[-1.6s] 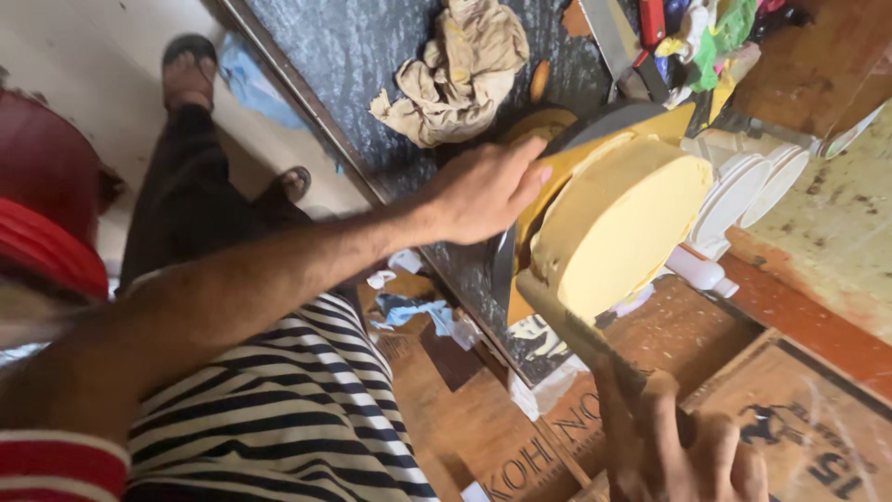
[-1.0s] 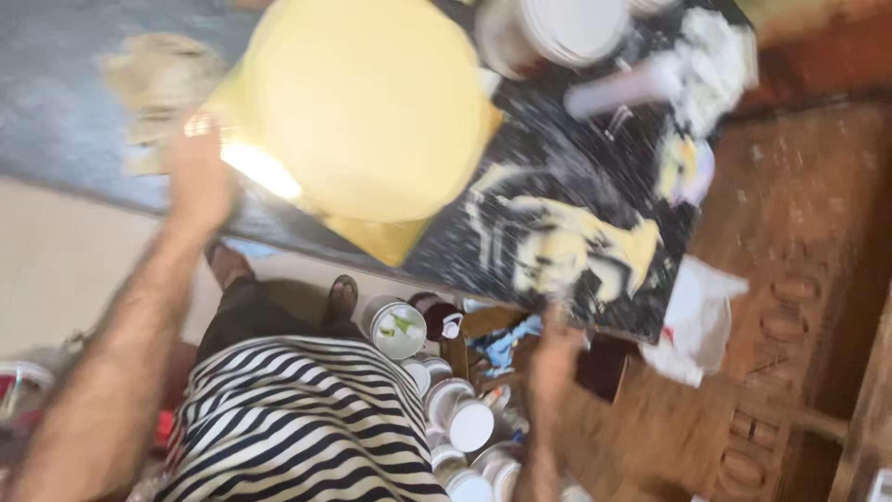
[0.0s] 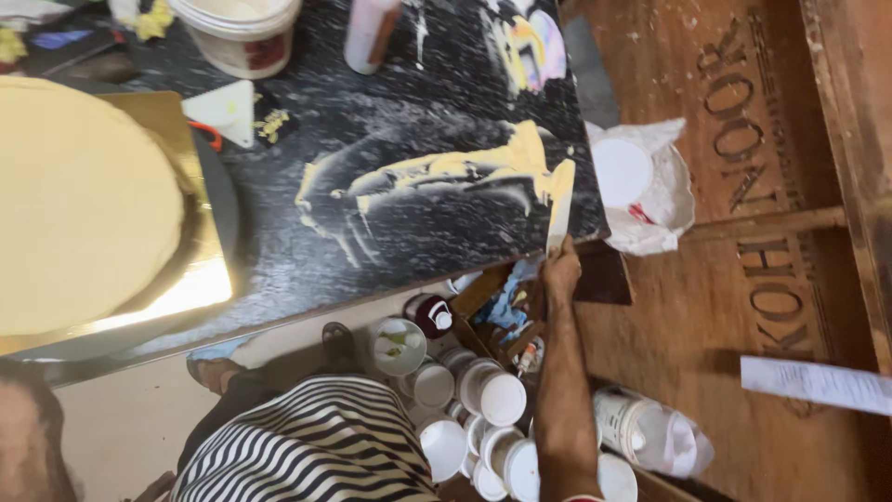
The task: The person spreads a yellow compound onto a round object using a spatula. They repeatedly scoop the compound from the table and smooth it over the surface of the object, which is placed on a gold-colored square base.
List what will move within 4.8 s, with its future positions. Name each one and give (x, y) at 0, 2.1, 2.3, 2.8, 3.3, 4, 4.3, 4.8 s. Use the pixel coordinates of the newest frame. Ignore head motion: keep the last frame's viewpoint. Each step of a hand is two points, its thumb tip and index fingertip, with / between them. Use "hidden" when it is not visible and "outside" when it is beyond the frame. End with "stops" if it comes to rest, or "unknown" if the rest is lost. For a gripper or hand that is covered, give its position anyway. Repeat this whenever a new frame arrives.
yellow frosted cake on square gold board: (67, 206) (111, 222) (109, 187) (105, 138) (56, 126) (13, 146) outside (56, 135)
dark round cake turntable: (220, 223) (110, 320) (99, 313) (113, 216) (86, 187) (38, 187) (28, 184) (91, 243)
blue-handled icing spatula: (559, 223) (448, 305) (457, 275) (74, 104) outside outside outside (324, 199)
left hand: outside/(2, 322) outside (6, 312)/(19, 296) (170, 278)/(138, 259) (144, 271)/(127, 249) (94, 264)/(77, 232) (84, 259)/(71, 231) (30, 209)/(15, 222)
right hand: (546, 242)/(553, 231) (461, 329)/(459, 303) (474, 315)/(468, 276) (58, 53)/(0, 25) outside outside outside (369, 202)/(343, 186)

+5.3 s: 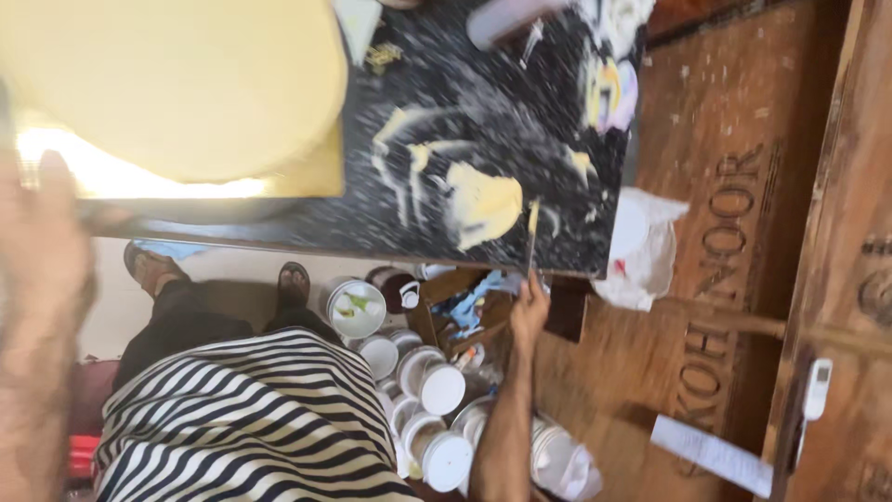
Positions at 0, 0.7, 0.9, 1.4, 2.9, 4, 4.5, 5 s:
yellow frosted cake on square gold board: (174, 72) (161, 85) (172, 101) (206, 60) (110, 15) (293, 40) (235, 29) (217, 30)
dark round cake turntable: (195, 212) (178, 188) (182, 192) (168, 201) (78, 34) (245, 170) (248, 184) (252, 176)
blue-handled icing spatula: (532, 248) (473, 251) (511, 251) (501, 260) (20, 67) (572, 180) (514, 267) (460, 202)
left hand: (61, 175)/(65, 163) (68, 186)/(81, 173) (79, 168)/(85, 155) (46, 138)/(68, 139) (102, 91)/(104, 77) outside (92, 42)/(114, 57) (108, 94)/(132, 99)
right hand: (520, 279)/(526, 264) (480, 281)/(482, 255) (511, 289)/(515, 267) (505, 287)/(495, 265) outside (584, 257)/(579, 206) (507, 340)/(525, 306) (461, 269)/(470, 252)

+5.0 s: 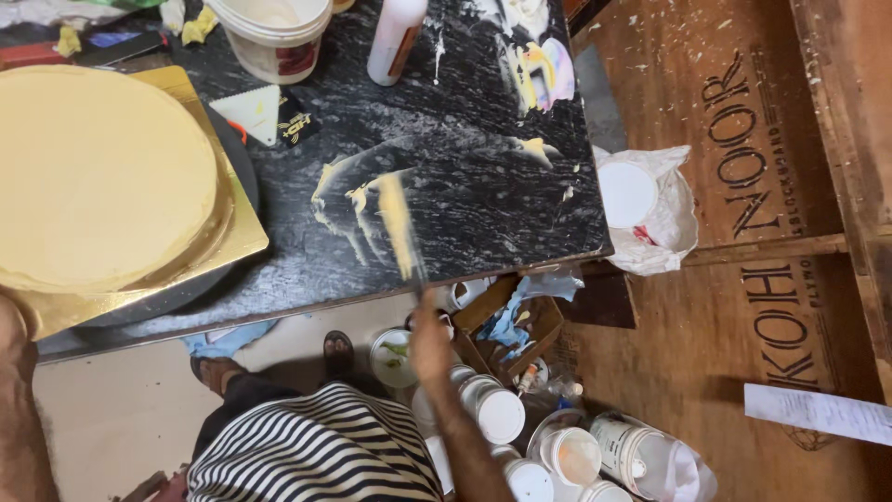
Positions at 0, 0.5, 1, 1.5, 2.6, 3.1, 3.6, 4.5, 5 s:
yellow frosted cake on square gold board: (98, 179) (87, 186) (98, 185) (140, 178) (93, 185) (104, 179) (111, 181) (121, 180) (132, 178)
dark round cake turntable: (174, 290) (190, 295) (175, 304) (197, 298) (213, 280) (82, 310) (183, 301) (94, 306) (217, 286)
blue-handled icing spatula: (404, 244) (568, 215) (361, 268) (482, 244) (265, 175) (188, 210) (217, 209) (242, 192) (231, 206)
left hand: (5, 268)/(36, 262) outside/(25, 262) outside/(1, 249) outside/(14, 237) (58, 353)/(38, 296) (115, 364)/(73, 299) (100, 364)/(64, 305) (110, 363)/(73, 301) (149, 363)/(145, 322)
right hand: (424, 311)/(431, 290) (556, 246)/(571, 237) (404, 324)/(407, 295) (456, 311)/(474, 280) (313, 265)/(311, 225) (269, 293)/(254, 256) (284, 293)/(269, 252) (297, 271)/(286, 234) (294, 277)/(269, 242)

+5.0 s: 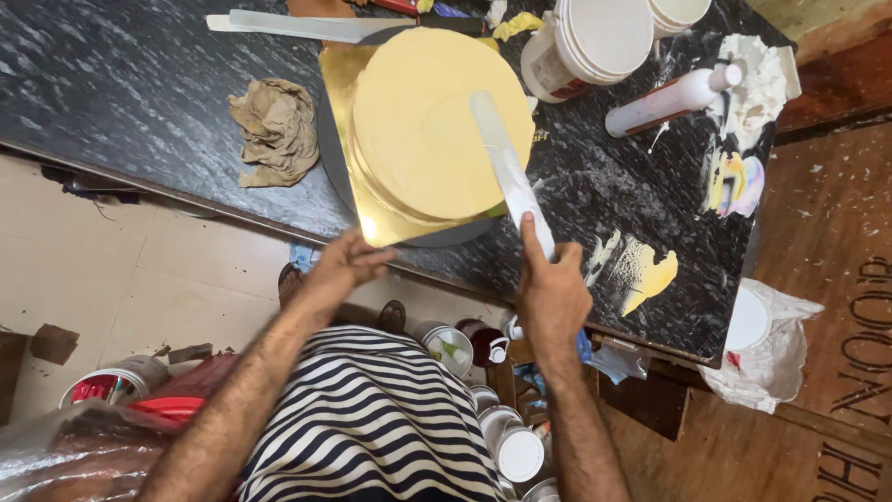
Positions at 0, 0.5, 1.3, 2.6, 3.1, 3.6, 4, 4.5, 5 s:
dark round cake turntable: (446, 234) (426, 237) (421, 240) (397, 233) (388, 223) (388, 224) (358, 199) (359, 189) (415, 238)
blue-handled icing spatula: (513, 181) (541, 186) (518, 194) (564, 183) (488, 191) (459, 186) (463, 196) (441, 196) (542, 149)
left hand: (374, 269)/(376, 235) (356, 235)/(344, 193) (329, 212)/(327, 167) (313, 136)/(323, 124) (357, 194)/(353, 196) (359, 228)/(362, 209) (351, 230)/(316, 172) (393, 291)/(398, 236) (340, 191)/(349, 181)
right hand: (527, 259)/(527, 222) (537, 267)/(549, 232) (522, 287)/(529, 252) (550, 266)/(564, 233) (507, 286)/(513, 248) (492, 285)/(495, 246) (489, 292)/(495, 249) (467, 293)/(473, 253) (541, 238)/(555, 202)

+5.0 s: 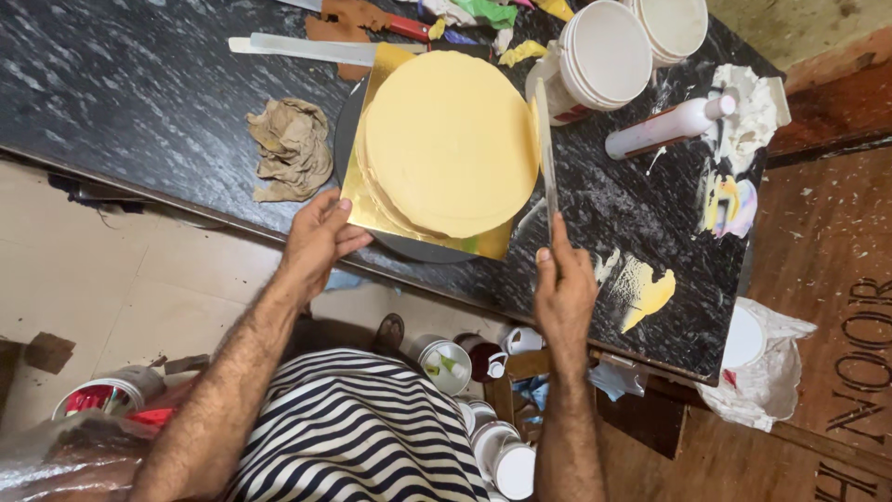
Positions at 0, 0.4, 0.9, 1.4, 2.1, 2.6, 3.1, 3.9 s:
yellow frosted cake on square gold board: (449, 144) (454, 137) (454, 149) (486, 176) stops
dark round cake turntable: (418, 250) (440, 248) (365, 209) (407, 233) stops
blue-handled icing spatula: (548, 167) (508, 194) (357, 260) (614, 262) hidden hidden hidden (618, 279)
crumpled beige cloth: (291, 148) (291, 148) (291, 148) (314, 149) (283, 293) (255, 222) (299, 246) (273, 206)
left hand: (347, 203)/(355, 193) (379, 240)/(372, 223) (380, 263)/(384, 235) (315, 173)/(297, 128) (298, 255)/(290, 257) (330, 255)/(320, 239) (373, 319)/(381, 310) (239, 211)/(259, 204)
right hand: (541, 252)/(555, 218) (521, 280)/(525, 247) (411, 335)/(410, 287) (594, 300)/(617, 282) (335, 313)/(332, 268) (264, 231)/(251, 222) (313, 242)/(316, 255) (403, 330)/(394, 314)

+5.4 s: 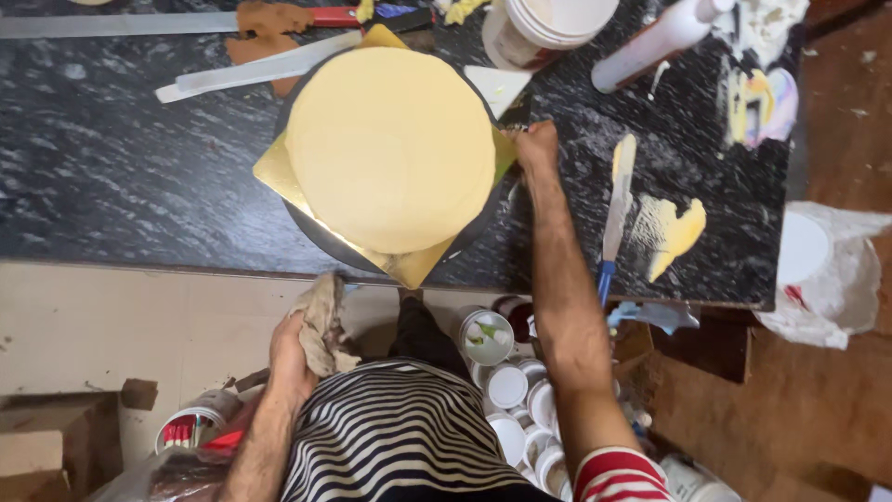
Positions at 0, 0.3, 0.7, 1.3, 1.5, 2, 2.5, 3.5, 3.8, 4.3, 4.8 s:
yellow frosted cake on square gold board: (390, 151) (390, 151) (390, 151) (390, 151) (390, 151) (390, 151) (374, 172) (372, 175) (369, 177) (366, 174) (370, 170)
dark round cake turntable: (332, 244) (332, 244) (332, 244) (332, 244) (332, 244) (332, 244) (392, 276) (402, 275) (369, 277) (393, 277) (408, 273)
crumpled beige cloth: (325, 325) (352, 348) (361, 323) (334, 341) (328, 321) (219, 209) (230, 237) stops
black scraper card with gold lettering: (519, 130) (496, 290) (368, 371) (349, 389) (347, 368) (447, 356) (494, 280) (468, 248) stops
left hand: (306, 309)/(323, 294) (336, 329)/(352, 316) (357, 324)/(354, 319) (341, 351)/(331, 337) (330, 328)/(323, 330) (230, 219)/(242, 196) (294, 283)/(299, 244) (357, 344)/(376, 289) (315, 307)/(301, 246) (336, 337)/(341, 281) (364, 356)/(376, 289)
right hand: (508, 129)/(520, 127) (507, 290)/(503, 283) (369, 360)/(379, 365) (338, 383)/(353, 360) (341, 367)/(352, 369) (465, 351)/(463, 341) (508, 305)/(508, 283) (475, 269)/(469, 255) stops

